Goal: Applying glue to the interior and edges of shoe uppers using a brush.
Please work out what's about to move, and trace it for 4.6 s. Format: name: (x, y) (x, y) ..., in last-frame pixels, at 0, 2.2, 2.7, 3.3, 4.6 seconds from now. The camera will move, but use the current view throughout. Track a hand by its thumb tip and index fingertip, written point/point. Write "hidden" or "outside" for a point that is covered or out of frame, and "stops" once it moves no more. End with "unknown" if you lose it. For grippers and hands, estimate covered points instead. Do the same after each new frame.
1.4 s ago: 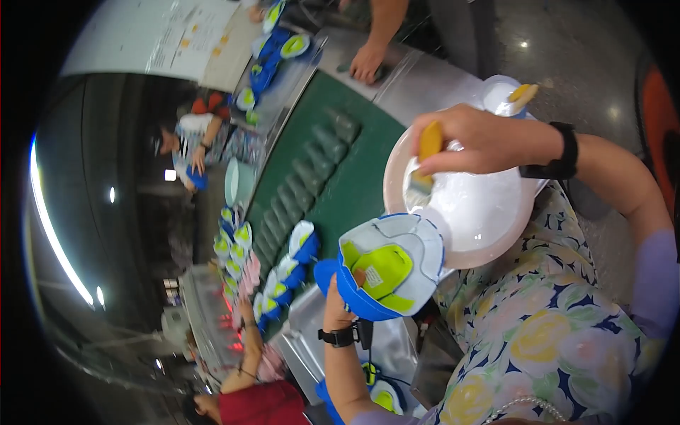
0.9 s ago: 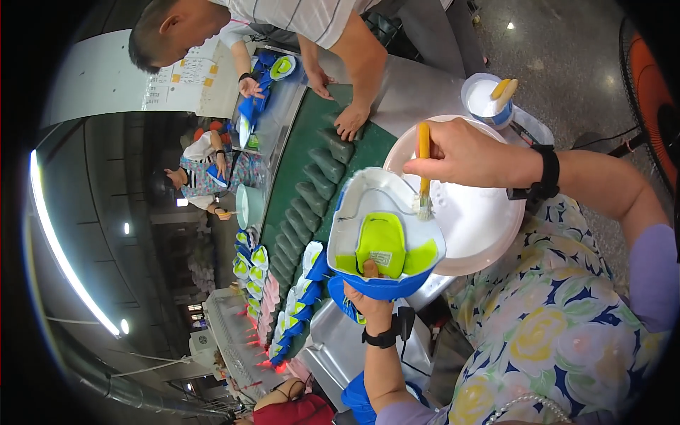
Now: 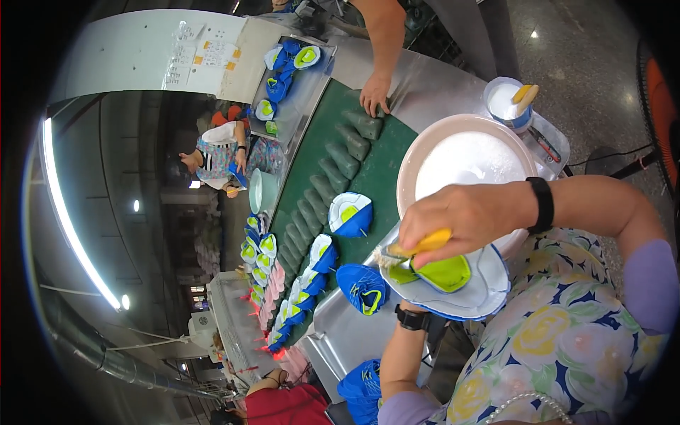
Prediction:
yellow-handled glue brush: (418, 246) (522, 138) (528, 161) (505, 166) (470, 144)
blue shoe upper with lime tongue: (446, 278) (356, 199) (334, 212) stops
blue shoe upper with lime tongue: (351, 215) (351, 215) (346, 147) (391, 231) (421, 183)
left hand: (460, 187)/(460, 173) (371, 217)/(365, 221) (375, 175)/(369, 166) (403, 230)/(402, 214) (411, 195)/(373, 176)
right hand: (484, 203)/(479, 180) (522, 126)/(526, 120) (526, 158)/(530, 146) (499, 175)/(504, 164) (461, 143)/(476, 134)

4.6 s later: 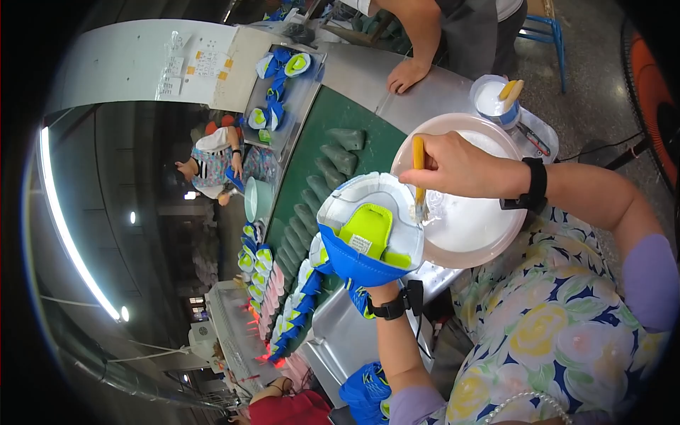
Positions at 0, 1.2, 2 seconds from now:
yellow-handled glue brush: (419, 178) (474, 176) (454, 197)
blue shoe upper with lime tongue: (370, 231) (338, 237) (338, 237)
blue shoe upper with lime tongue: (360, 299) (360, 299) (338, 287)
left hand: (373, 234)/(338, 219) (330, 253)/(322, 251) (328, 291)/(327, 277)
right hand: (408, 180)/(424, 166) (475, 166)/(478, 158) (454, 204)/(449, 190)

